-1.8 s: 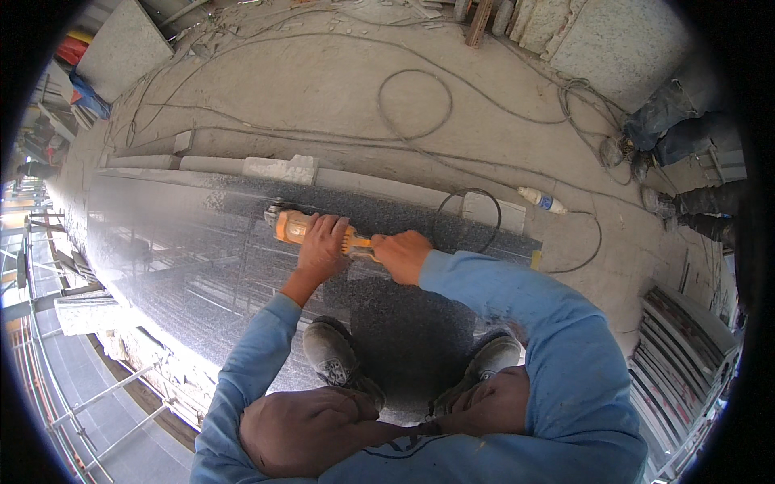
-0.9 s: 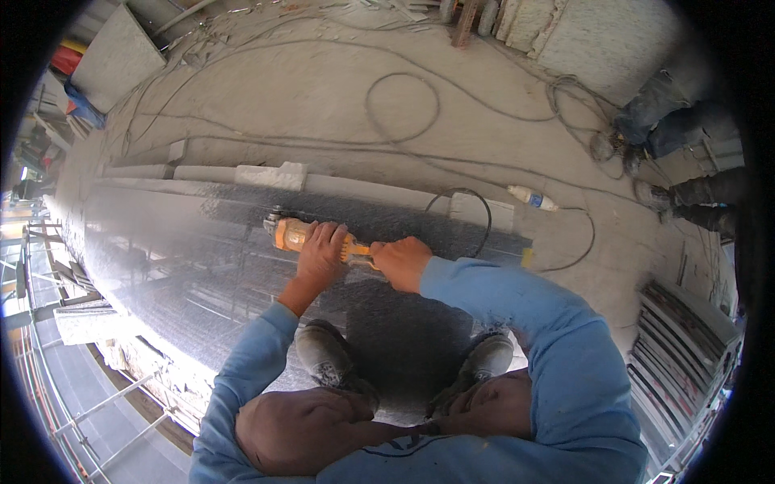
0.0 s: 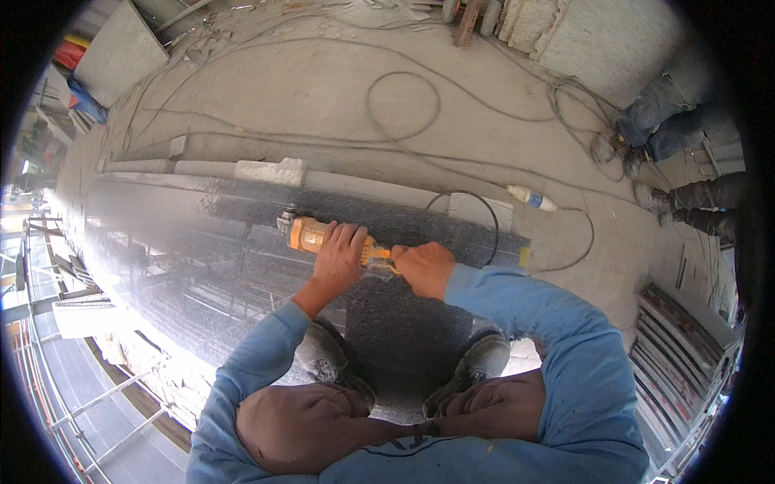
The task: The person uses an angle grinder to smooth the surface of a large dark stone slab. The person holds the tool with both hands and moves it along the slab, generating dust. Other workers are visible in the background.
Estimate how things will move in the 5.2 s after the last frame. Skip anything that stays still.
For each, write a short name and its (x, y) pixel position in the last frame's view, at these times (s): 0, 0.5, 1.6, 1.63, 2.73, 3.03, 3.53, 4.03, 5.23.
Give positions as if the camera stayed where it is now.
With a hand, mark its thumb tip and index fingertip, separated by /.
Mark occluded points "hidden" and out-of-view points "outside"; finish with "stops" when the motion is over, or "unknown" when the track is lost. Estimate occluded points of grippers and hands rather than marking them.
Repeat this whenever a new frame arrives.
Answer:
orange angle grinder: (315, 236) (299, 232) (298, 235) (301, 234) (305, 232) (296, 232) (286, 228) (311, 236) (295, 231)
left hand: (362, 263)/(365, 230) (346, 255)/(347, 224) (343, 258)/(345, 227) (345, 258)/(348, 227) (350, 253)/(352, 225) (344, 253)/(343, 222) (327, 249)/(330, 219) (358, 260)/(361, 228) (341, 253)/(342, 223)
right hand: (414, 275)/(404, 258) (393, 265)/(387, 251) (387, 265)/(383, 255) (391, 266)/(387, 255) (402, 267)/(392, 251) (390, 263)/(382, 250) (371, 257)/(366, 247) (412, 274)/(403, 257) (389, 266)/(380, 250)

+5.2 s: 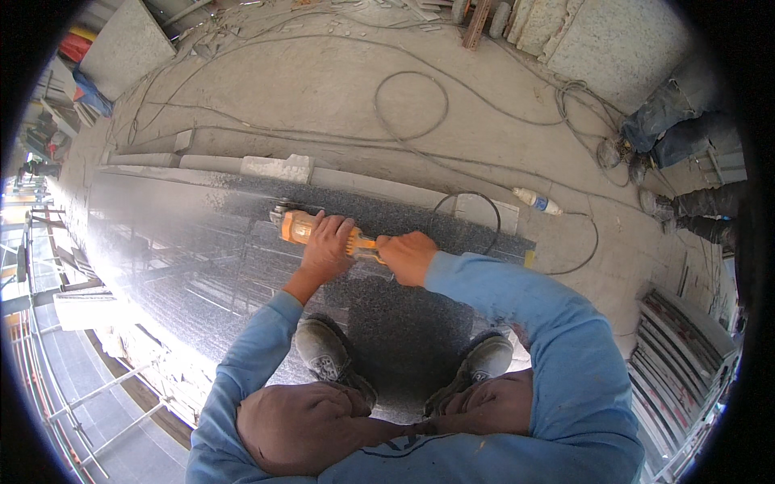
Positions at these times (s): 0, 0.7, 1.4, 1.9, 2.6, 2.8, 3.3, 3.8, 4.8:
orange angle grinder: (305, 229) (315, 232) (315, 232) (304, 227) (325, 235) (320, 232) (310, 229) (315, 232) (306, 229)
left hand: (350, 252)/(352, 222) (359, 258)/(364, 225) (362, 257)/(365, 226) (348, 253)/(351, 221) (372, 265)/(377, 229) (367, 260)/(370, 227) (356, 255)/(358, 221) (365, 258)/(366, 223) (356, 253)/(357, 219)
right hand: (398, 266)/(390, 251) (413, 272)/(403, 253) (415, 270)/(404, 253) (395, 264)/(387, 247) (426, 279)/(418, 259) (420, 274)/(410, 255) (401, 261)/(392, 239) (412, 266)/(407, 250) (397, 257)/(396, 246)

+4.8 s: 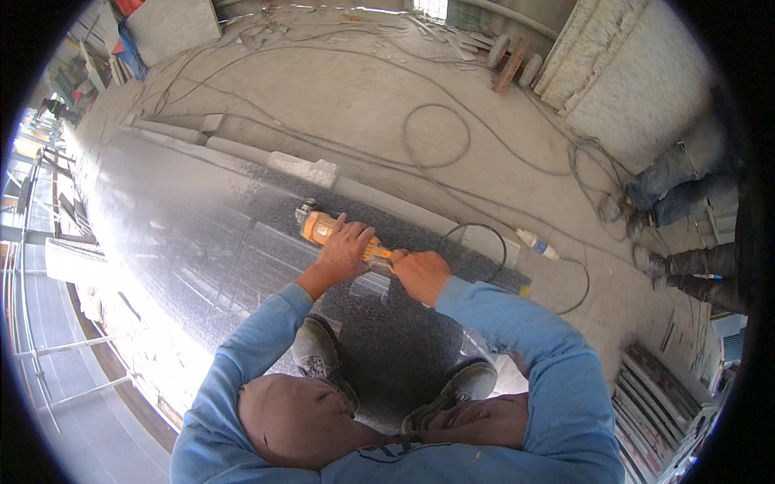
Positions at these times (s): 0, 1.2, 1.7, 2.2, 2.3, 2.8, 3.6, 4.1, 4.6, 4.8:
orange angle grinder: (325, 230) (327, 231) (341, 237) (330, 233) (328, 232) (342, 240) (331, 232) (349, 242) (340, 236) (336, 235)
left hand: (366, 263)/(374, 231) (369, 264)/(377, 232) (385, 274)/(395, 240) (371, 266)/(380, 236) (369, 265)/(377, 234) (384, 276)/(395, 243) (373, 266)/(380, 236) (392, 278)/(400, 246) (377, 267)/(387, 240) (374, 268)/(382, 238)
right hand: (406, 271)/(406, 261) (408, 271)/(410, 262) (431, 282)/(431, 271) (412, 276)/(412, 266) (412, 276)/(408, 265) (430, 286)/(430, 276) (412, 276)/(411, 266) (438, 294)/(436, 282) (422, 282)/(421, 274) (415, 281)/(414, 271)

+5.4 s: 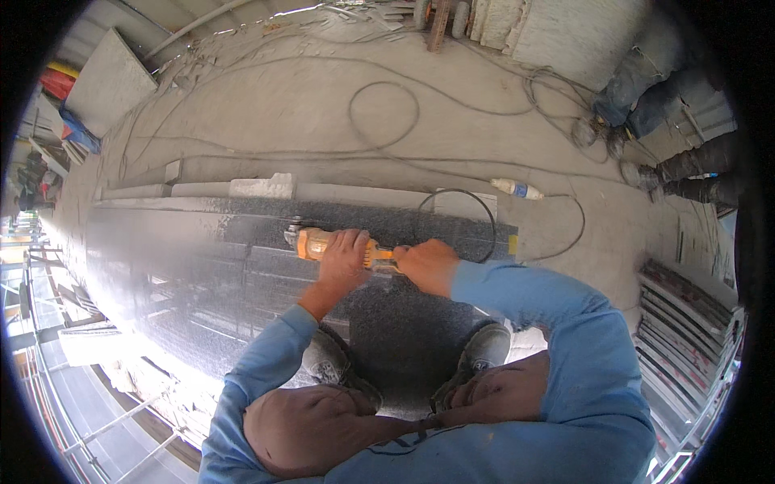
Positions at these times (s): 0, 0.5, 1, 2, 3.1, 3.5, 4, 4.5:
right hand: (413, 270)/(406, 257) (419, 270)/(411, 257) (396, 261)/(391, 251) (414, 266)/(407, 256) (429, 270)/(420, 254) (412, 267)/(402, 246) (411, 268)/(399, 247) (421, 270)/(412, 249)

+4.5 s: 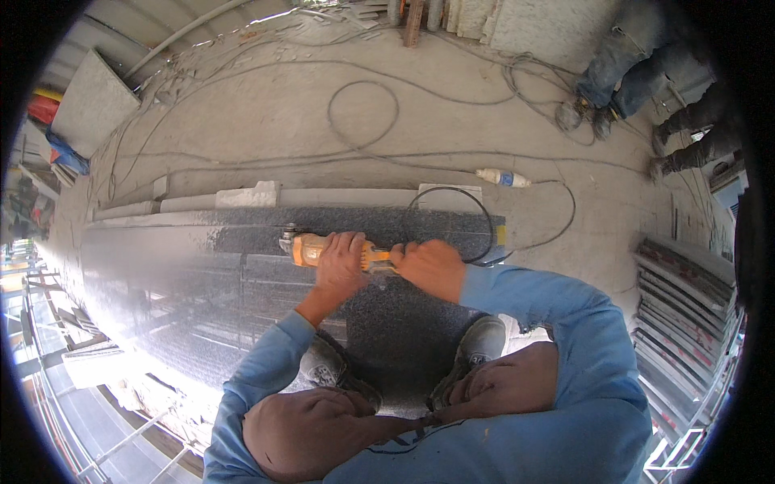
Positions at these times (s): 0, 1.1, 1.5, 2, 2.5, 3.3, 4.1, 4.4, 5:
right hand: (411, 267)/(401, 247) (416, 271)/(413, 259) (402, 264)/(398, 254) (395, 262)/(389, 252) (415, 269)/(411, 258) (395, 265)/(389, 254) (408, 268)/(404, 259) (420, 270)/(414, 259) (400, 263)/(396, 254)

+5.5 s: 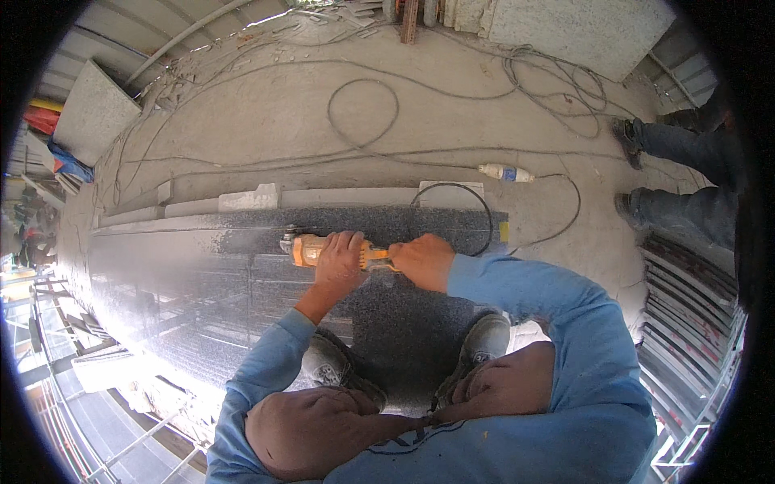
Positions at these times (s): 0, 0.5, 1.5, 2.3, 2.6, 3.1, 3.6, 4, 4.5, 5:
orange angle grinder: (316, 250) (321, 251) (325, 253) (313, 250) (324, 252) (319, 251) (320, 251) (326, 253) (317, 250) (333, 252)
left hand: (364, 269)/(361, 236) (369, 271)/(368, 236) (375, 271)/(374, 238) (360, 265)/(357, 234) (374, 271)/(375, 238) (368, 268)/(366, 236) (368, 268)/(366, 236) (378, 271)/(379, 237) (363, 264)/(362, 235) (385, 272)/(384, 236)
right hand: (409, 266)/(403, 255) (413, 267)/(409, 257) (421, 269)/(417, 261) (399, 260)/(397, 254) (421, 269)/(419, 260) (410, 264)/(407, 256) (411, 264)/(407, 256) (425, 267)/(422, 259) (411, 262)/(402, 250) (436, 268)/(428, 258)

